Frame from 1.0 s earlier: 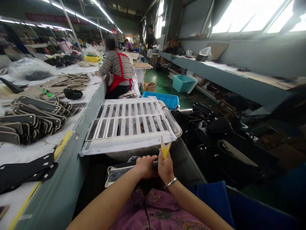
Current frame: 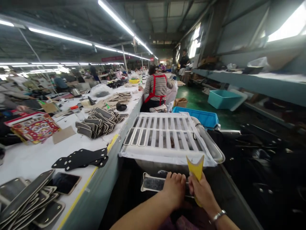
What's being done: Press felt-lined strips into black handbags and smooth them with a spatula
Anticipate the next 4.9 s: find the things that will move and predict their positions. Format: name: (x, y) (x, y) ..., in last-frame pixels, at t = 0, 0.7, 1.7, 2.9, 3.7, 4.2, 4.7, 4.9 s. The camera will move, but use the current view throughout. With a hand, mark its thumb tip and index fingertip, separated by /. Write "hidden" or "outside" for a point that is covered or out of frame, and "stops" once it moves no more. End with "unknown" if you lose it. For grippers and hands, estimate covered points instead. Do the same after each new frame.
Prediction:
yellow plastic spatula: (190, 181) (162, 173) (150, 171) (162, 178) (153, 206) (141, 202) (146, 195) (149, 194)
black handbag: (167, 187) (170, 185) (166, 187) (169, 180) (168, 187) (168, 184) (172, 182) (174, 184)
left hand: (192, 208)/(185, 178) (134, 172)/(146, 169) (135, 177)/(143, 179) (145, 167)/(151, 167) (146, 192)/(148, 170) (135, 171)/(148, 170) (145, 167)/(151, 171) (147, 168)/(151, 172)

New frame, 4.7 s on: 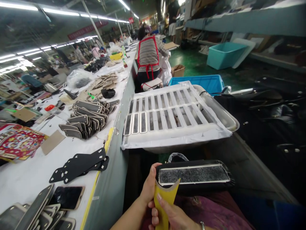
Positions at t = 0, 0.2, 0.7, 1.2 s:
yellow plastic spatula: (164, 202) (168, 198) (173, 194) (191, 207)
left hand: (154, 166)/(162, 167) (157, 166)/(162, 167) (166, 166)/(164, 170) (149, 166)/(161, 169)
right hand: (159, 193)/(150, 205) (160, 191)/(153, 204) (162, 195)/(161, 204) (180, 208)/(179, 209)

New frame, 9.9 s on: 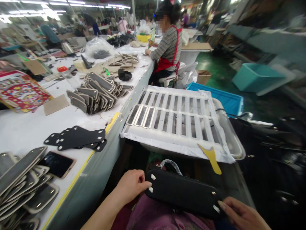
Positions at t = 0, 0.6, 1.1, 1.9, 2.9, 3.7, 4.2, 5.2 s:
black handbag: (182, 197) (181, 190) (186, 190) (187, 199) (185, 196) (183, 199) (181, 197) (190, 201)
black studded base panel: (183, 193) (183, 191) (187, 192) (188, 199) (187, 197) (185, 199) (183, 196) (191, 199)
left hand: (147, 185)/(140, 188) (208, 218)/(208, 202) (205, 212)/(214, 202) (213, 216)/(220, 203) (211, 215)/(226, 205) (207, 217)/(227, 211) (208, 214)/(227, 210) (200, 210)/(209, 184)
right hand: (215, 202)/(223, 215) (228, 205)/(234, 218) (229, 208)/(233, 218) (228, 210)/(234, 223) (224, 207)/(224, 202) (224, 228)/outside (221, 221)/(220, 229) (232, 217)/(232, 221)

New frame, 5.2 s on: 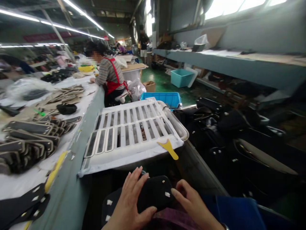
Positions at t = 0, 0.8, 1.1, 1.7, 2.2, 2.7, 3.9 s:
black handbag: (140, 201) (132, 196) (130, 200) (129, 196) (130, 191) (131, 191) (130, 201)
black studded base panel: (141, 198) (132, 195) (130, 200) (129, 196) (130, 191) (131, 191) (130, 198)
left hand: (147, 203)/(146, 176) (98, 207)/(96, 219) (99, 210)/(96, 220) (99, 212)/(94, 221) (100, 206)/(104, 194) (101, 204)/(105, 194) (112, 192)/(117, 179)
right hand: (173, 190)/(177, 193) (114, 223)/(105, 200) (111, 223)/(102, 202) (110, 225)/(102, 202) (122, 218)/(117, 186) (107, 221)/(107, 194) (144, 213)/(139, 180)

